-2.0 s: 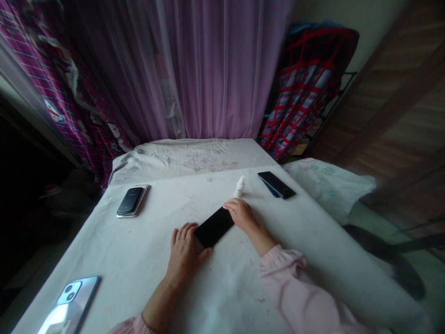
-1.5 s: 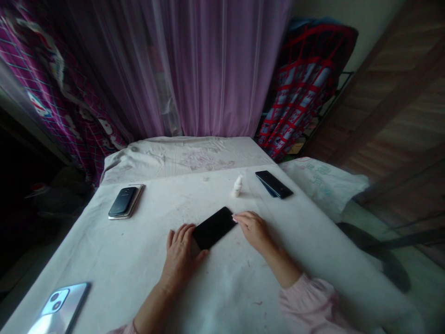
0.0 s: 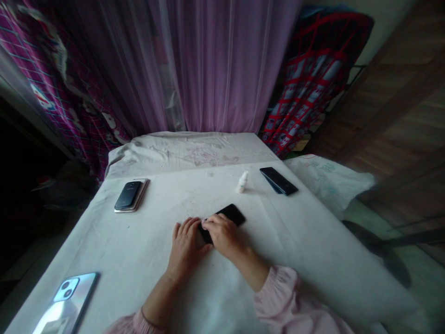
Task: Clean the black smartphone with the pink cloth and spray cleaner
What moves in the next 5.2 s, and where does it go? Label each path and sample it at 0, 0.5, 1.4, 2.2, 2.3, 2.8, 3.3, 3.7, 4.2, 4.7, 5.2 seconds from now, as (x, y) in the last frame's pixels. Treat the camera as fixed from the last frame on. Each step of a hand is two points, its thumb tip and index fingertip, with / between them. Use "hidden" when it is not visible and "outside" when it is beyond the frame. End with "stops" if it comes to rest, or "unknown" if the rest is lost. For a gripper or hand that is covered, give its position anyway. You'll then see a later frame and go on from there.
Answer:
pink cloth: (204, 223) (227, 229) (240, 210) (235, 215) (224, 223) (234, 224) (241, 222) (233, 207) (210, 219) (212, 215) (229, 208)
right hand: (207, 226)/(201, 228) (231, 231)/(223, 232) (243, 210)/(234, 210) (236, 218)/(229, 218) (227, 226)/(220, 226) (237, 227)/(230, 226) (245, 226)/(236, 225) (237, 206)/(229, 207) (215, 218)/(207, 219) (215, 216)/(208, 217) (231, 209)/(223, 210)

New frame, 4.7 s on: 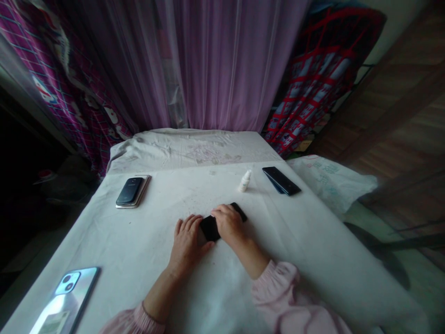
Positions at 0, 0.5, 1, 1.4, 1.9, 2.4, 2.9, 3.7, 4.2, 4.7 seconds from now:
black smartphone: (222, 222) (221, 222) (222, 220) (223, 220) (223, 220) (222, 221) (224, 220) (222, 213) (217, 217) (218, 217)
pink cloth: (213, 213) (230, 207) (218, 225) (218, 224) (242, 212) (229, 219) (252, 212) (249, 214) (235, 213) (235, 212)
right hand: (216, 214)/(209, 215) (233, 208)/(225, 208) (222, 224)/(216, 227) (222, 226)/(214, 227) (244, 212)/(235, 213) (233, 221)/(224, 221) (254, 204)/(249, 200) (251, 206)/(246, 203) (239, 207)/(233, 205) (238, 212)/(230, 211)

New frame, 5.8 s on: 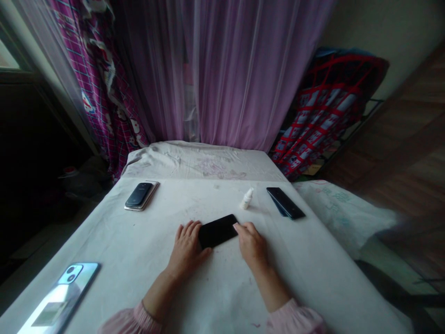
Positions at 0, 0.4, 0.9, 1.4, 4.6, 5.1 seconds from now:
black smartphone: (218, 231) (220, 230) (217, 232) (218, 232) (263, 199) (263, 199)
pink cloth: (236, 226) (213, 236) (222, 220) (236, 215) hidden (275, 223)
left hand: (205, 248)/(203, 226) (206, 247)/(203, 226) (206, 248)/(204, 226) (206, 248)/(204, 226) (144, 198)/(133, 196) (142, 198)/(139, 196)
right hand: (239, 230)/(232, 227) (217, 236)/(211, 235) (224, 222)/(218, 223) (238, 217)/(232, 215) unknown

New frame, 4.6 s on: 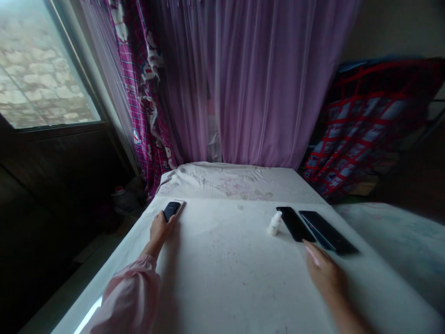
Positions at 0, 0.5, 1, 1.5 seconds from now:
pink cloth: hidden (315, 257) (300, 266) (270, 264)
small dark rounded smartphone: (170, 211) (172, 212) (244, 264) (249, 275)
left hand: (173, 216)/(164, 213) (172, 216)/(169, 214) (238, 251)/(241, 258) (247, 292)/(241, 261)

